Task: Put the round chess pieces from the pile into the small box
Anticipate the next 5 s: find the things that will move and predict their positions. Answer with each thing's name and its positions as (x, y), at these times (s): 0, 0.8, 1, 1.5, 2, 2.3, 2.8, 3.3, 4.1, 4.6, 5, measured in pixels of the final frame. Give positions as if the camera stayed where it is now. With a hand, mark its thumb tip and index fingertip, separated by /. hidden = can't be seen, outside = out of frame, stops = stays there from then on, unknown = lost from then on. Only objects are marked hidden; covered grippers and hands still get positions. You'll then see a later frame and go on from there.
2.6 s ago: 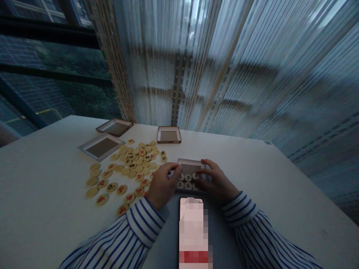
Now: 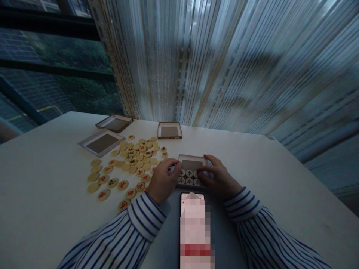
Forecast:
left hand: (180, 163)/(182, 165) (180, 165)/(181, 167) (180, 166)/(181, 166) (179, 167)/(180, 165) (184, 172)/(184, 175) (186, 178)/(186, 179) (175, 192)/(177, 193) (147, 184)/(150, 183) (130, 149)/(134, 149) (114, 153)/(119, 155) (113, 154)/(118, 154)
right hand: (200, 175)/(196, 172) (210, 166)/(207, 164) (209, 167)/(206, 165) (213, 163)/(211, 164) (222, 161)/(216, 154) (221, 163)/(216, 155) (219, 163)/(215, 156) (216, 163)/(214, 155) (194, 163)/(192, 160) (164, 158)/(163, 156) (150, 156)/(148, 151)

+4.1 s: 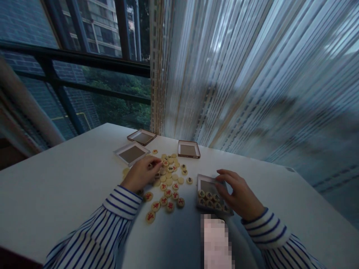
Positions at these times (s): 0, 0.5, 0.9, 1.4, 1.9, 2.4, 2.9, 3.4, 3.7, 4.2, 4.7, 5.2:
round chess piece with black character: (171, 168) (171, 168) (171, 168) (171, 168) (173, 168) (181, 169) (181, 169) hidden hidden hidden (181, 166) (181, 166)
round chess piece with red character: hidden hidden hidden hidden hidden hidden (150, 179) (150, 180) (150, 180) (145, 169) (142, 176) (144, 180)
left hand: (161, 163)/(162, 163) (145, 164)/(146, 166) (143, 165)/(145, 165) (145, 165)/(147, 163) (146, 165)/(147, 163) (144, 165)/(145, 162) (144, 167)/(145, 166) (151, 182)/(152, 181) (150, 183)/(152, 181) (147, 171)/(149, 168) (142, 179)/(146, 176) (144, 183)/(147, 180)
right hand: (217, 185)/(214, 182) (186, 176)/(184, 173) (173, 171)/(170, 166) (173, 172)/(167, 167) (173, 172)/(170, 168) (180, 174)/(179, 170) (181, 174)/(178, 169) (166, 179)/(163, 178) (165, 181)/(162, 179) (161, 182)/(158, 178) (156, 185)/(155, 182) (158, 184)/(156, 179)

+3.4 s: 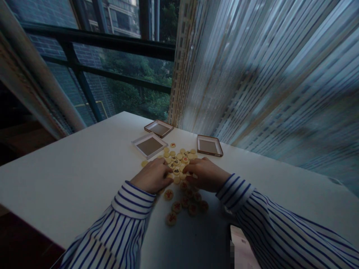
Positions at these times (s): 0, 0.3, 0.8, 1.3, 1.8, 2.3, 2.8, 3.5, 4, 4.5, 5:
round chess piece with red character: (170, 176) (170, 176) (167, 165) (162, 171) (165, 176) (165, 179) stops
left hand: (172, 179)/(172, 177) (170, 180)/(171, 178) (169, 168)/(170, 164) (163, 175)/(166, 173) (165, 180)/(167, 176) (166, 182)/(167, 178) (165, 181)/(167, 179) (167, 176)/(167, 175) (165, 163)/(165, 162) (161, 159)/(164, 159) (154, 157)/(158, 155)
right hand: (188, 178)/(184, 175) (186, 179)/(182, 176) (182, 181)/(178, 176) (177, 183)/(175, 179) (179, 182)/(176, 176) (176, 183)/(174, 180) (179, 186)/(176, 182) (197, 181)/(192, 179) (200, 189)/(199, 190) (199, 182)/(194, 178) (177, 163)/(174, 160)

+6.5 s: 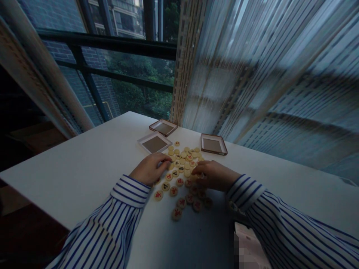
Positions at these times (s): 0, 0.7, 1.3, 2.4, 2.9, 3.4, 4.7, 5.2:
right hand: (198, 181)/(191, 176) (196, 184)/(192, 177) (199, 183)/(194, 178) (200, 184)/(196, 178) (198, 185)/(197, 180) (196, 172)/(195, 169) (197, 172)/(196, 167) (195, 174)/(194, 172)

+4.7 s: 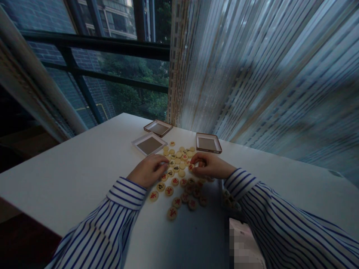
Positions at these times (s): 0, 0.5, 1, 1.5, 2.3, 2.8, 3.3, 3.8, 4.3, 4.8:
left hand: (166, 165)/(169, 164) (166, 166)/(170, 165) (153, 159)/(158, 157) (146, 164)/(148, 163) (147, 191)/(149, 185) (143, 191)/(149, 181) (142, 194)/(144, 187) (143, 196)/(146, 188) (140, 183)/(142, 177) (139, 182)/(143, 171)
right hand: (192, 171)/(191, 166) (190, 173)/(189, 171) (191, 175)/(191, 174) (192, 174)/(192, 175) (191, 180)/(189, 179) (193, 182)/(190, 181) (192, 184)/(190, 184) (193, 185)/(191, 185) (194, 186)/(191, 185) (191, 189)/(188, 188)

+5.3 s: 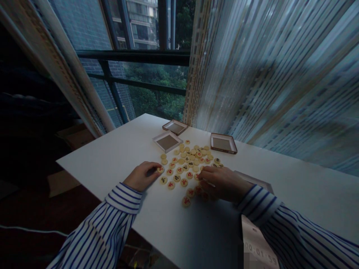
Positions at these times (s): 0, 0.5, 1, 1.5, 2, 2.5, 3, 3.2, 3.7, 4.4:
round chess piece with black character: (164, 180) (164, 180) (164, 180) (163, 180) (162, 179) (159, 177) (213, 199) (239, 210) (269, 194) (263, 194)
left hand: (161, 172)/(161, 168) (161, 174)/(162, 169) (163, 184)/(162, 176) (166, 185)/(164, 178) (163, 183)/(165, 175) (161, 182)/(164, 171) (219, 211)/(216, 195) (249, 224)/(243, 206) (283, 203)/(268, 189) (269, 193)/(260, 189)
right hand: (203, 182)/(200, 183) (203, 183)/(202, 185) (214, 175)/(210, 174) (243, 167)/(239, 167) (257, 184)/(253, 182) (257, 186)/(253, 185) (278, 199)/(271, 197) (285, 205)/(279, 202) (293, 207)/(285, 204) (281, 208)/(276, 201)

